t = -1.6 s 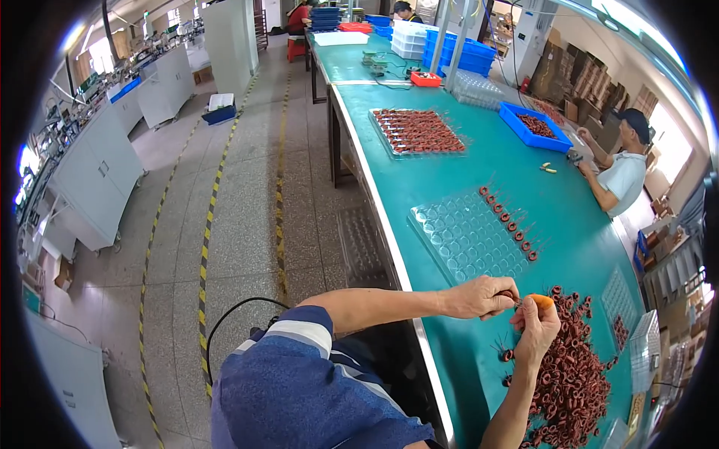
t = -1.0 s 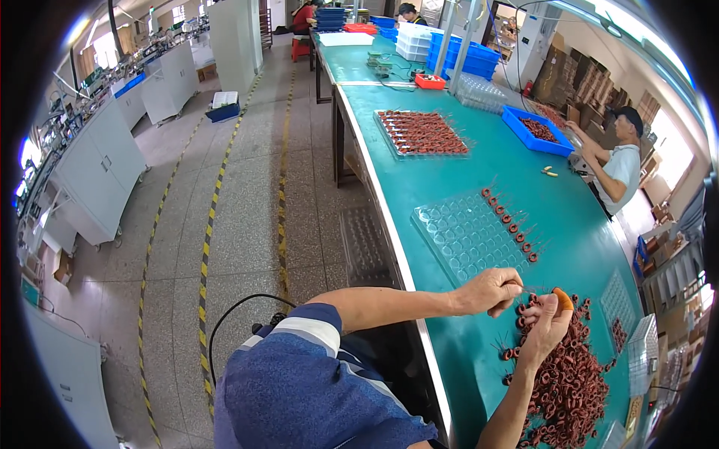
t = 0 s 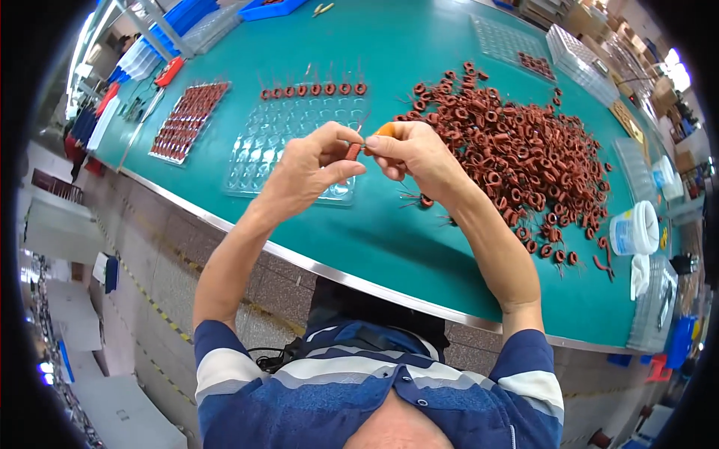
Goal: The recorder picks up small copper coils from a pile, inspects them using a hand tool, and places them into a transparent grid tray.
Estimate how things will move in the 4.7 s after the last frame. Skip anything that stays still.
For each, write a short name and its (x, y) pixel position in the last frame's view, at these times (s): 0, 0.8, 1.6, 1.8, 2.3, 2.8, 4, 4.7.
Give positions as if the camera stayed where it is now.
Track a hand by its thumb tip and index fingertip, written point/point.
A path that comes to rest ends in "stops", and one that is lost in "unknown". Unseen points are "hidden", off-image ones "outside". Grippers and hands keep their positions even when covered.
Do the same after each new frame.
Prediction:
small copper coil with wire leads: (353, 152) (313, 169) (308, 184) (308, 184) (303, 195) (303, 200) hidden (331, 115)
left hand: (362, 166)/(358, 144) (325, 164)/(329, 163) (318, 178)/(329, 171) (318, 177)/(329, 173) (311, 185)/(325, 182) (316, 193)/(319, 186) (286, 205)/(276, 187) (286, 203)/(283, 191)
right hand: (370, 140)/(374, 151) (339, 153)/(335, 144) (338, 159)/(349, 150) (331, 174)/(342, 158) (336, 163)/(336, 166) (339, 160)/(342, 170) (320, 92)/(325, 92) (337, 97)/(341, 88)

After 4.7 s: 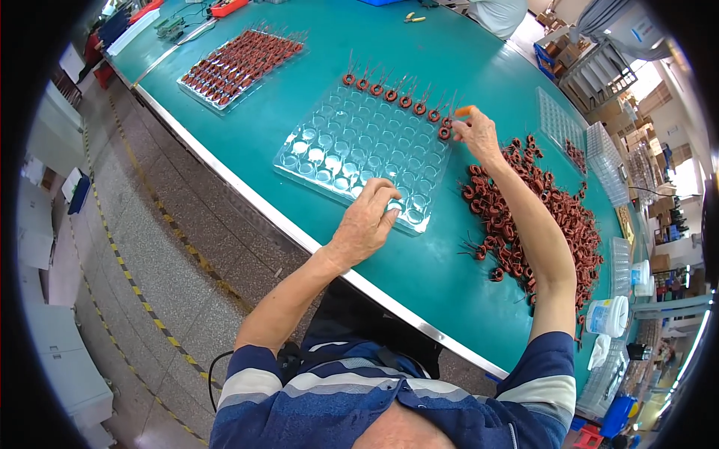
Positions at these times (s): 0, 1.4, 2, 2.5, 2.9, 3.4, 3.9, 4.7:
small copper coil with wire leads: (444, 134) (458, 143) stops
small copper coil with wire leads: hidden (449, 214) (453, 273) (460, 291) (449, 224) (441, 212) (459, 212) (461, 229)
left hand: (395, 212)/(397, 197) (450, 206)/(458, 211) (473, 266)/(477, 270) (468, 302)/(473, 285) (460, 235)/(467, 219) (460, 223)/(460, 208) (473, 223)/(470, 208) (476, 237)/(471, 228)
right hand: (456, 120)/(460, 112) (477, 211)/(488, 179) (492, 275)/(496, 270) (494, 278)/(496, 276) (494, 208)/(478, 212) (502, 202)/(480, 198) (493, 209)/(482, 204) (495, 217)/(484, 218)

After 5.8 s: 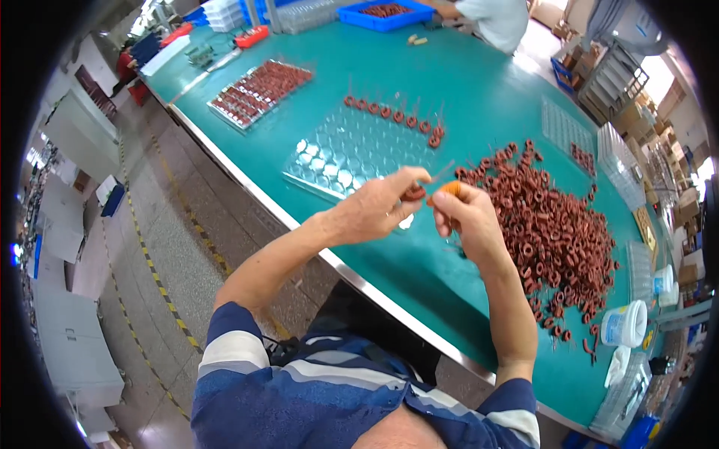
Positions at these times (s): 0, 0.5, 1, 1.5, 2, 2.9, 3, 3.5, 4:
small copper coil with wire leads: (413, 193) (415, 211) (433, 211) (422, 209) (469, 161) (441, 148) stops
small copper coil with wire leads: hidden hidden hidden hidden hidden hidden hidden (483, 189) (473, 227)
left hand: (418, 205)/(427, 180) (419, 247)/(406, 226) (416, 236)/(428, 219) (409, 215)/(416, 207) (403, 200)/(406, 176) (385, 204)/(389, 190) (393, 202)/(396, 190) (425, 206)/(429, 199) (455, 219)/(464, 200)
right hand: (438, 194)/(436, 205) (429, 222)/(434, 230) (434, 235)/(441, 242) (424, 212)/(422, 211) (477, 150)/(474, 153) (441, 134)/(454, 125) (456, 157)/(466, 144) (487, 192)/(489, 193) (496, 230)/(491, 221)

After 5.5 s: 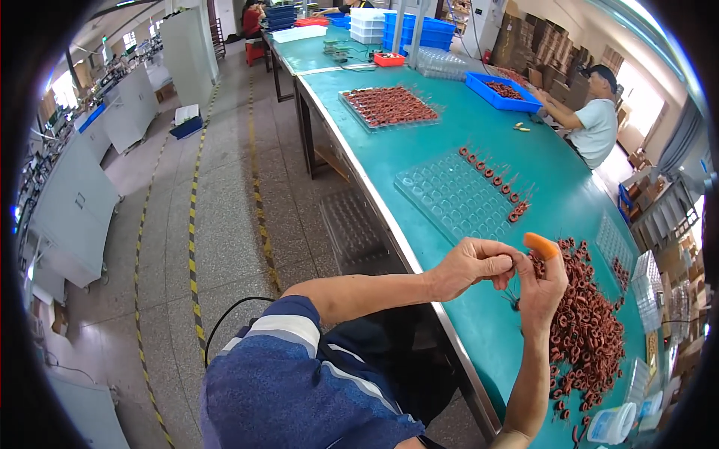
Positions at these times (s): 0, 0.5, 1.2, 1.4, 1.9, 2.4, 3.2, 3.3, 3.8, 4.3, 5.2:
small copper coil with wire leads: hidden hidden hidden hidden (571, 252) hidden hidden hidden (508, 219) (507, 220) hidden
left hand: (509, 260)/(522, 261) (503, 261)/(516, 264) (566, 238)/(569, 243) (563, 235)/(567, 241) (565, 247)/(568, 242) (531, 232)/(534, 235) (524, 249)/(527, 256) (515, 253)/(519, 261) (516, 225)/(521, 215) (515, 227)/(519, 218) (498, 281)/(492, 301)
right hand: (521, 252)/(527, 246) (513, 264)/(520, 264) (575, 256)/(579, 255) (577, 249)/(579, 252) (584, 251)/(578, 250) (540, 237)/(539, 234) (535, 254)/(530, 253) (530, 260)/(523, 257) (545, 223)/(532, 221) (527, 226)/(515, 228) (522, 280)/(525, 264)

